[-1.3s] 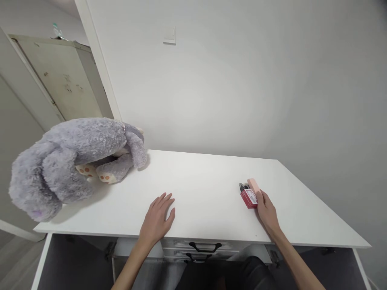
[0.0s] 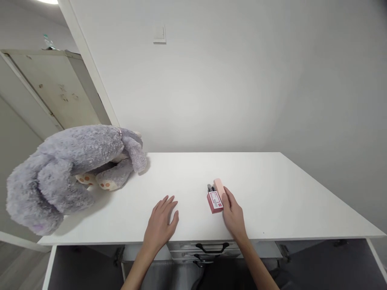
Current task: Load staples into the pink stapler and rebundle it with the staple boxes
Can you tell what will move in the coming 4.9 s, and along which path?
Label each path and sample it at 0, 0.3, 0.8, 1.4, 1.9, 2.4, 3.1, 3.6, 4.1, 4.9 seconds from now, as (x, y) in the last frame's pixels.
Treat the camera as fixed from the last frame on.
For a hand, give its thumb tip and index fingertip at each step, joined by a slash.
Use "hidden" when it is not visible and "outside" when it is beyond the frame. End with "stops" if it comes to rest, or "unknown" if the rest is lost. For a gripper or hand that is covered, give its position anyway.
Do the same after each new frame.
red and white staple box: (216, 200) (216, 201) (213, 201) (211, 202) (211, 202) (195, 199) (157, 191) (165, 185) stops
red and white staple box: (214, 203) (214, 204) (212, 204) (210, 205) (210, 205) (195, 203) (159, 195) (159, 193) (164, 193) (164, 193)
red and white staple box: (213, 205) (213, 206) (211, 206) (209, 208) (209, 208) (196, 206) (158, 199) (154, 197) stops
left hand: (177, 213)/(178, 203) (177, 213)/(178, 203) (176, 213)/(178, 204) (177, 214)/(179, 204) (207, 218)/(200, 192) (197, 210)/(186, 188) (164, 198)/(147, 191) (164, 198)/(146, 191) (158, 203)/(144, 192) (203, 204)/(211, 189)

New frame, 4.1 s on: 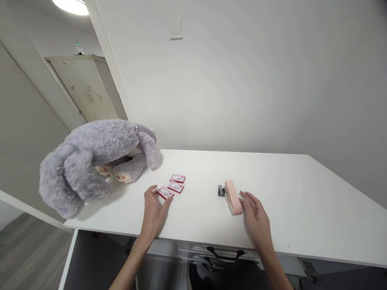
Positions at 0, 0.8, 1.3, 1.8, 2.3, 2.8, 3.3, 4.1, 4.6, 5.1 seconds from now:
black binder clip: (221, 191) (222, 191) (213, 187) (202, 182) (192, 179) (183, 175) stops
left hand: (170, 196)/(157, 185) (216, 203)/(226, 188) (211, 194)/(214, 180) (206, 184)/(206, 172) (199, 185)/(193, 172) (224, 202)/(225, 192) (227, 203)/(225, 201) (229, 204)/(225, 203) (233, 210)/(229, 205) (224, 203)/(232, 205)
right hand: (246, 199)/(244, 194) (245, 199)/(243, 193) (245, 199)/(242, 194) (245, 199)/(243, 193) (232, 205)/(235, 192) (238, 207)/(238, 196) (230, 203)/(230, 193) (230, 199)/(230, 194) (233, 198)/(230, 193) (234, 199)/(229, 192)

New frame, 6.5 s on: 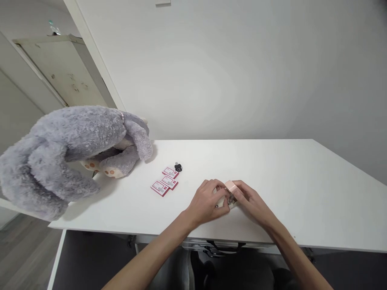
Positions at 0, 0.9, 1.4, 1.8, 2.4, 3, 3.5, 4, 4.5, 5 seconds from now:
pink stapler: (230, 193) (228, 194) (228, 188) (206, 170) (185, 162) stops
red and white staple box: (160, 188) (160, 188) (160, 188) (160, 188) (160, 188) (160, 188) (160, 188) (159, 189) (187, 187) (203, 177)
left hand: (224, 199)/(228, 198) (201, 173)/(198, 184) (202, 176)/(196, 187) (208, 179)/(203, 192) (197, 175)/(195, 188) (195, 172)/(205, 172) (190, 178)/(197, 181) (165, 195)/(154, 181) (190, 196)/(181, 177) (198, 184)/(194, 169)
right hand: (232, 190)/(225, 187) (231, 189)/(228, 189) (231, 189)/(228, 177) (213, 174)/(208, 162) (203, 162)/(201, 156) (199, 187)/(197, 180) (207, 180)/(204, 177) (202, 182)/(200, 182) (201, 188)/(195, 183) (207, 179)/(201, 177)

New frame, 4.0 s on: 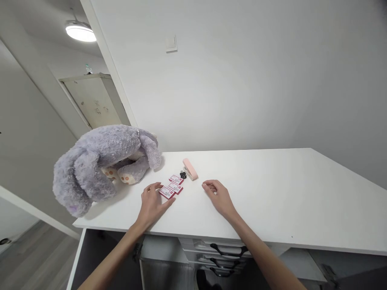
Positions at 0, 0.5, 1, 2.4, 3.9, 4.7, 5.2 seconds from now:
red and white staple box: (167, 193) (191, 189) (204, 180) (202, 179) (205, 183) (176, 199) (165, 195)
left hand: (172, 197)/(163, 185) (194, 197)/(185, 180) (200, 185)/(197, 173) (201, 182)/(194, 177) (201, 185)/(198, 179) (172, 202)/(174, 192) (159, 193)/(159, 184)
right hand: (204, 185)/(203, 185) (203, 188)/(198, 186) (208, 181)/(203, 180) (210, 180)/(208, 179) (212, 180)/(210, 178) (217, 177)/(208, 181) (214, 179)/(209, 182)

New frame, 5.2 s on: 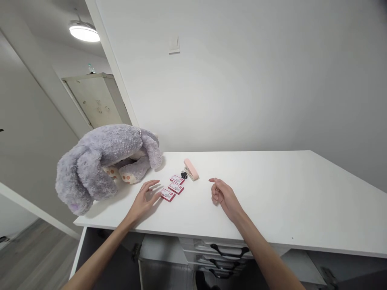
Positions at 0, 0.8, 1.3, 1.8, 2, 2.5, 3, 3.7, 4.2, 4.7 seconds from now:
left hand: (160, 192)/(160, 183) (192, 208)/(183, 208) (190, 208)/(182, 208) stops
right hand: (216, 179)/(210, 181) (212, 193)/(212, 201) (215, 191)/(215, 198) stops

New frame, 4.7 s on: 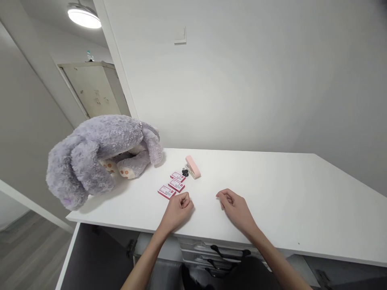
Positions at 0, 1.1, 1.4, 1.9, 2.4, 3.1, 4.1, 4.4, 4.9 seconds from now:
pink stapler: (193, 167) (189, 164) (190, 164) (208, 179) (211, 194) (209, 199) (215, 199) (220, 200) (228, 203)
left hand: (190, 205)/(182, 207) (191, 209)/(183, 211) (191, 209)/(184, 210) (192, 203)/(184, 206) (201, 199)/(202, 196) (205, 204)/(194, 212) (213, 214)/(206, 202) (210, 212)/(204, 202) (208, 208)/(207, 197)
right hand: (219, 194)/(218, 201) (194, 175)/(201, 168) (196, 171)/(200, 163) (218, 187)/(216, 183) (220, 199)/(219, 188) (206, 201)/(207, 195) (223, 186)/(216, 186) (236, 189)/(231, 185) (244, 204)/(245, 200)

